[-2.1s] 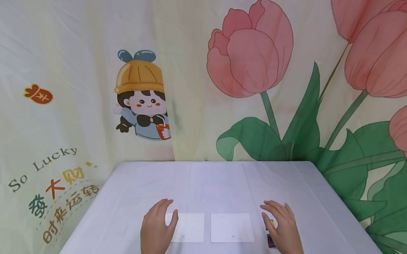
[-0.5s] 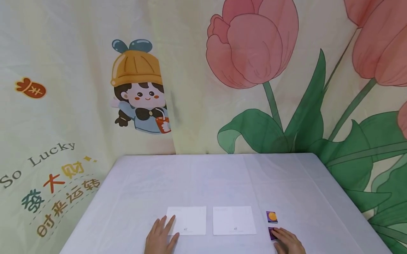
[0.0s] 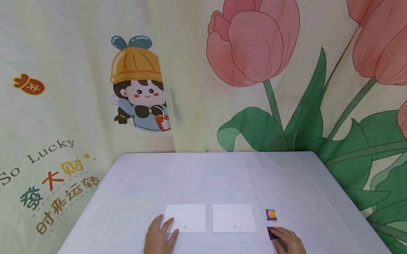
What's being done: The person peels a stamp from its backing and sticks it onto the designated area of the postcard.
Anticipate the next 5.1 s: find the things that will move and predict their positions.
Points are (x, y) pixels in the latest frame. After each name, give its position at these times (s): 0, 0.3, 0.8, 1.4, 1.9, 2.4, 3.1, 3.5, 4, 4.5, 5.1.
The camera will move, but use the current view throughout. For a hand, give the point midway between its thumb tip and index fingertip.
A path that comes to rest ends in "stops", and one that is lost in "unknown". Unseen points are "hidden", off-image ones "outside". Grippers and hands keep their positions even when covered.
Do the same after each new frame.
dark purple stamp: (273, 233) (272, 233) (272, 233) (273, 234) (274, 235) (271, 237) (252, 241) (232, 247) (228, 251) (228, 249) (227, 247)
left hand: (166, 223) (166, 222) (167, 223) (169, 226) (170, 226) (170, 226) (193, 234) (215, 241) (217, 246) (215, 245) (213, 246)
right hand: (259, 233) (258, 234) (257, 234) (259, 235) (257, 235) (255, 236) (237, 240) (223, 245) (219, 244) (219, 243) (218, 241)

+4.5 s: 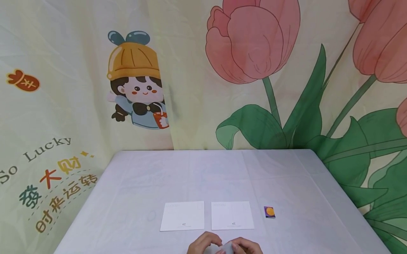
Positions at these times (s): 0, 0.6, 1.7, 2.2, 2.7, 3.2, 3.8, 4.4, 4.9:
dark purple stamp: (227, 248) (226, 246) (222, 242) (226, 244) (223, 239) (225, 241) (219, 240) (221, 240) (219, 238)
left hand: (213, 243) (211, 244) (206, 235) (211, 241) stops
right hand: (218, 241) (217, 239) (215, 235) (217, 230) (215, 232) (215, 228) (208, 232) stops

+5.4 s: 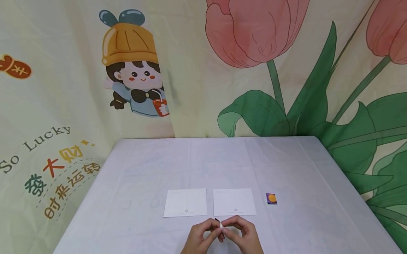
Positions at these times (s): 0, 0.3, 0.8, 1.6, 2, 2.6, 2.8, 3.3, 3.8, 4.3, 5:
clear stamp backing film: hidden hidden hidden (228, 219) (232, 218) (233, 224) (232, 229) stops
right hand: (212, 222) (212, 221) (214, 219) (220, 213) (226, 210) (225, 218) (225, 222) (226, 224) (226, 226) (226, 226) (228, 220)

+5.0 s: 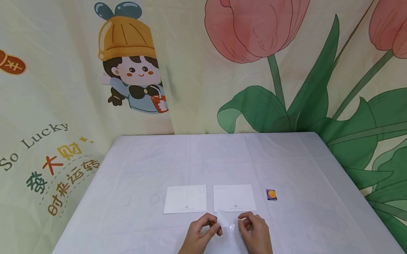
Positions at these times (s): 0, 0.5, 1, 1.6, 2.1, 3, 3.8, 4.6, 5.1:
dark purple stamp: (223, 219) (224, 220) (225, 221) (220, 222) (215, 225) (213, 215) (201, 188) stops
left hand: (208, 222) (210, 222) (211, 224) (204, 218) (199, 212) (198, 207) (187, 183) stops
right hand: (228, 217) (222, 210) (218, 213) (213, 218) (208, 226) (207, 216) (196, 191) stops

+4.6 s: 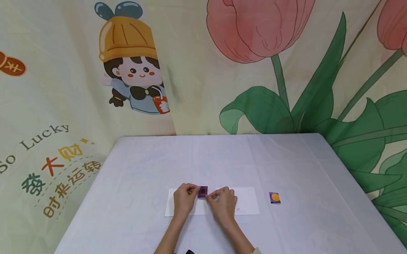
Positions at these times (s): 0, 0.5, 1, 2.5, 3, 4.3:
left hand: (188, 186) (188, 187) (189, 188) (188, 188) (188, 187) (177, 181)

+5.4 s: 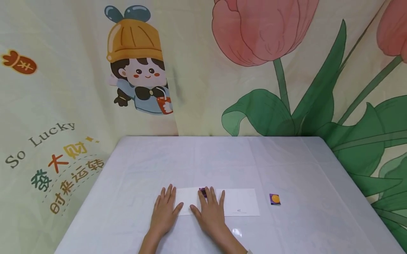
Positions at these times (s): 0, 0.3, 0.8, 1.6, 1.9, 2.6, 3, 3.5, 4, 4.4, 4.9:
purple stamp with orange circle: (275, 200) (275, 200) (275, 200) (275, 200) (275, 200) (275, 199) (275, 200) (274, 202) (273, 207) (267, 212) (256, 211)
right hand: (185, 196) (185, 193) (186, 192) (203, 191) (219, 189) (263, 195) (262, 199) (262, 201) (261, 207) (256, 207) (246, 202)

